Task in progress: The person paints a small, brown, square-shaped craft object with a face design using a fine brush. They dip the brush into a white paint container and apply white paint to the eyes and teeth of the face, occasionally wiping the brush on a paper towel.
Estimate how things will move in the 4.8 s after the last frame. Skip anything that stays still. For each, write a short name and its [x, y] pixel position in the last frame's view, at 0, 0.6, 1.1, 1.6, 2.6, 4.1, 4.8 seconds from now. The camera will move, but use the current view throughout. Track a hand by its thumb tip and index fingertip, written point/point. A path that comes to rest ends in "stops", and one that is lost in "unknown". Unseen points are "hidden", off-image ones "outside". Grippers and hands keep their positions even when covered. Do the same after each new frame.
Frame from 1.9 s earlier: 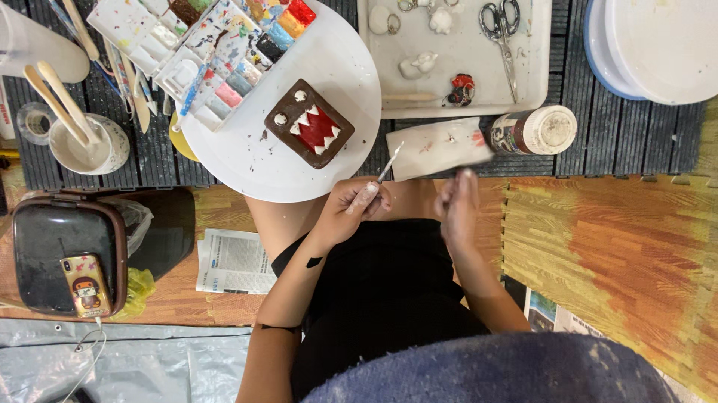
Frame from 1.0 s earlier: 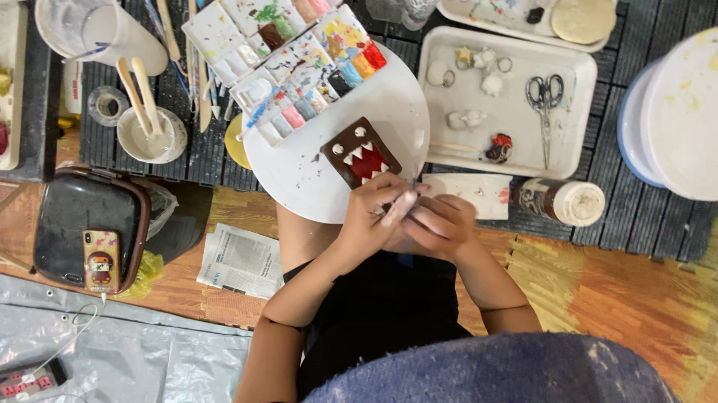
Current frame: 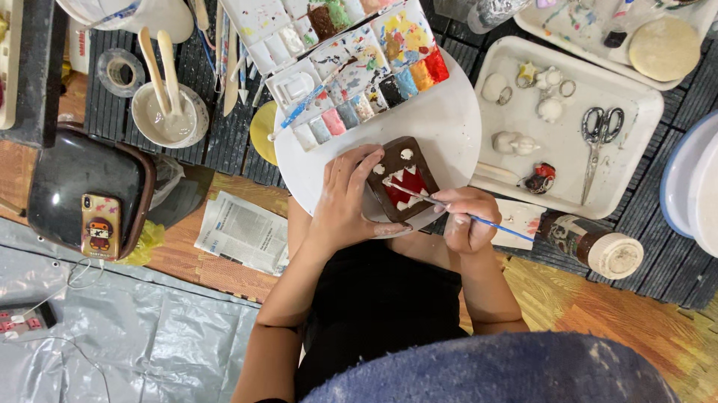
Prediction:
right hand: [459, 211]/[453, 201] [460, 209]/[457, 195] [455, 207]/[456, 193] [454, 212]/[454, 200] [442, 215]/[445, 205] [458, 208]/[453, 200] [447, 204]/[445, 199]

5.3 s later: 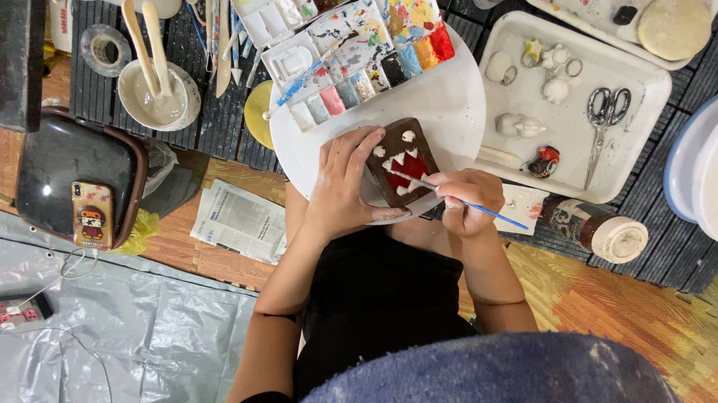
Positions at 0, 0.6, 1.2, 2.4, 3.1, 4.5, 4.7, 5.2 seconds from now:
fine blue-handled paintbrush: [459, 200] [518, 169] outside [477, 153] [473, 141] [481, 142] [487, 143] [490, 146]
left hand: [406, 215]/[378, 130] [409, 224]/[376, 132] [345, 155]/[322, 108] [345, 155]/[336, 121] stops
right hand: [447, 188]/[445, 185] [515, 170]/[514, 156] outside [459, 150]/[457, 147] [454, 137]/[452, 138] [461, 134]/[460, 138] [467, 134]/[466, 137] [467, 137]/[465, 140]

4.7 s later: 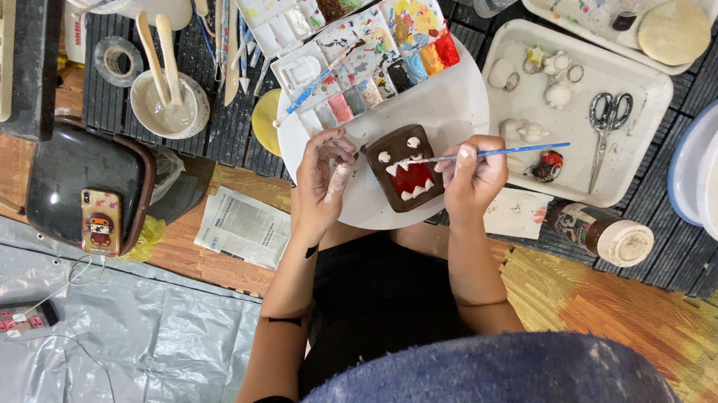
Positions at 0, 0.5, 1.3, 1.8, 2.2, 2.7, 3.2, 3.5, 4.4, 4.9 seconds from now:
fine blue-handled paintbrush: [488, 153] [491, 156] outside outside [501, 135] [472, 159] [473, 161] [472, 160] [486, 157] [475, 150]
right hand: [467, 145]/[467, 148] [468, 148]/[466, 150] [317, 3]/outside [340, 3]/[346, 4] [471, 130]/[466, 136] [452, 157]/[448, 157] [447, 160]/[444, 157] [446, 160]/[443, 157] [459, 154]/[456, 153] [442, 150]/[442, 153]

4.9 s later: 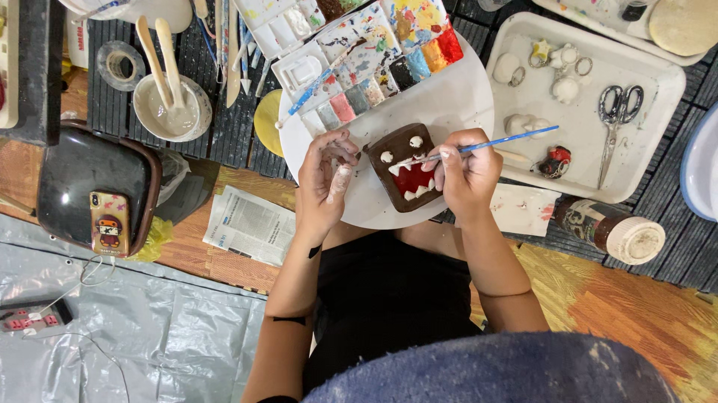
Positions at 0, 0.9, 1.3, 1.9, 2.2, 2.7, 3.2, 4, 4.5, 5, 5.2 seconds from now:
fine blue-handled paintbrush: [482, 146] [493, 144] [491, 144] [505, 142] [501, 145] [503, 144] [531, 52] outside [511, 158] stops
right hand: [448, 146]/[449, 148] [462, 141]/[462, 144] [461, 138]/[461, 145] [474, 136]/[474, 141] [469, 140]/[469, 146] [472, 138]/[471, 143] [482, 47]/[478, 49] outside [494, 148]/[486, 147] [475, 151]/[473, 148] [476, 151]/[472, 148]

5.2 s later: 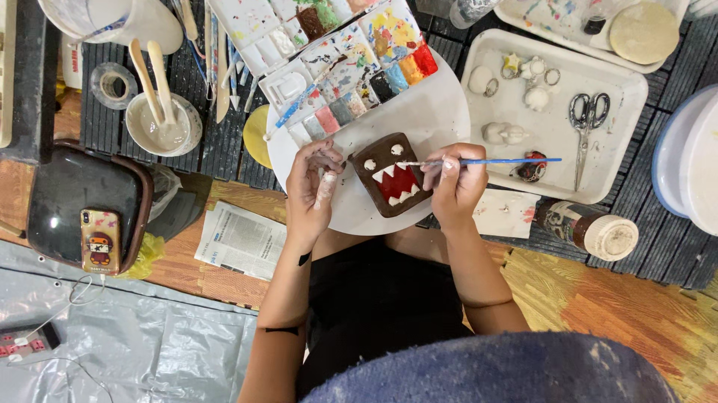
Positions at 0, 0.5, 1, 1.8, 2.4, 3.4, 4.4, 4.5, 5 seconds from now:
fine blue-handled paintbrush: [480, 161] [479, 159] [485, 161] [484, 187] [470, 200] [465, 203] [459, 206] stops
right hand: [452, 157]/[449, 155] [450, 154]/[447, 153] [459, 158]/[456, 154] [456, 182]/[453, 169] [442, 185]/[442, 174] [440, 181]/[439, 177] [434, 185]/[434, 180] [435, 184]/[434, 180] [426, 185]/[426, 182]

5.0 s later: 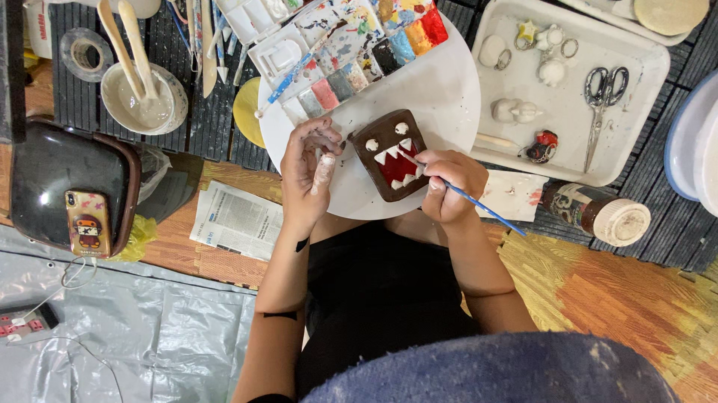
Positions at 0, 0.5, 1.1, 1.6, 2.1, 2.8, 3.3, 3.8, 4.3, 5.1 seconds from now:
fine blue-handled paintbrush: [462, 194] [458, 195] [473, 189] [469, 188] [497, 168] [493, 167] [497, 171] [498, 169] [512, 159] [467, 152]
right hand: [433, 169]/[433, 165] [429, 171]/[431, 166] [444, 172]/[443, 163] [434, 162]/[438, 158] [463, 159]/[462, 150] [463, 153]/[462, 145] [467, 159]/[467, 147] [465, 159]/[460, 152] [478, 153]/[480, 147] [438, 151]/[438, 150]

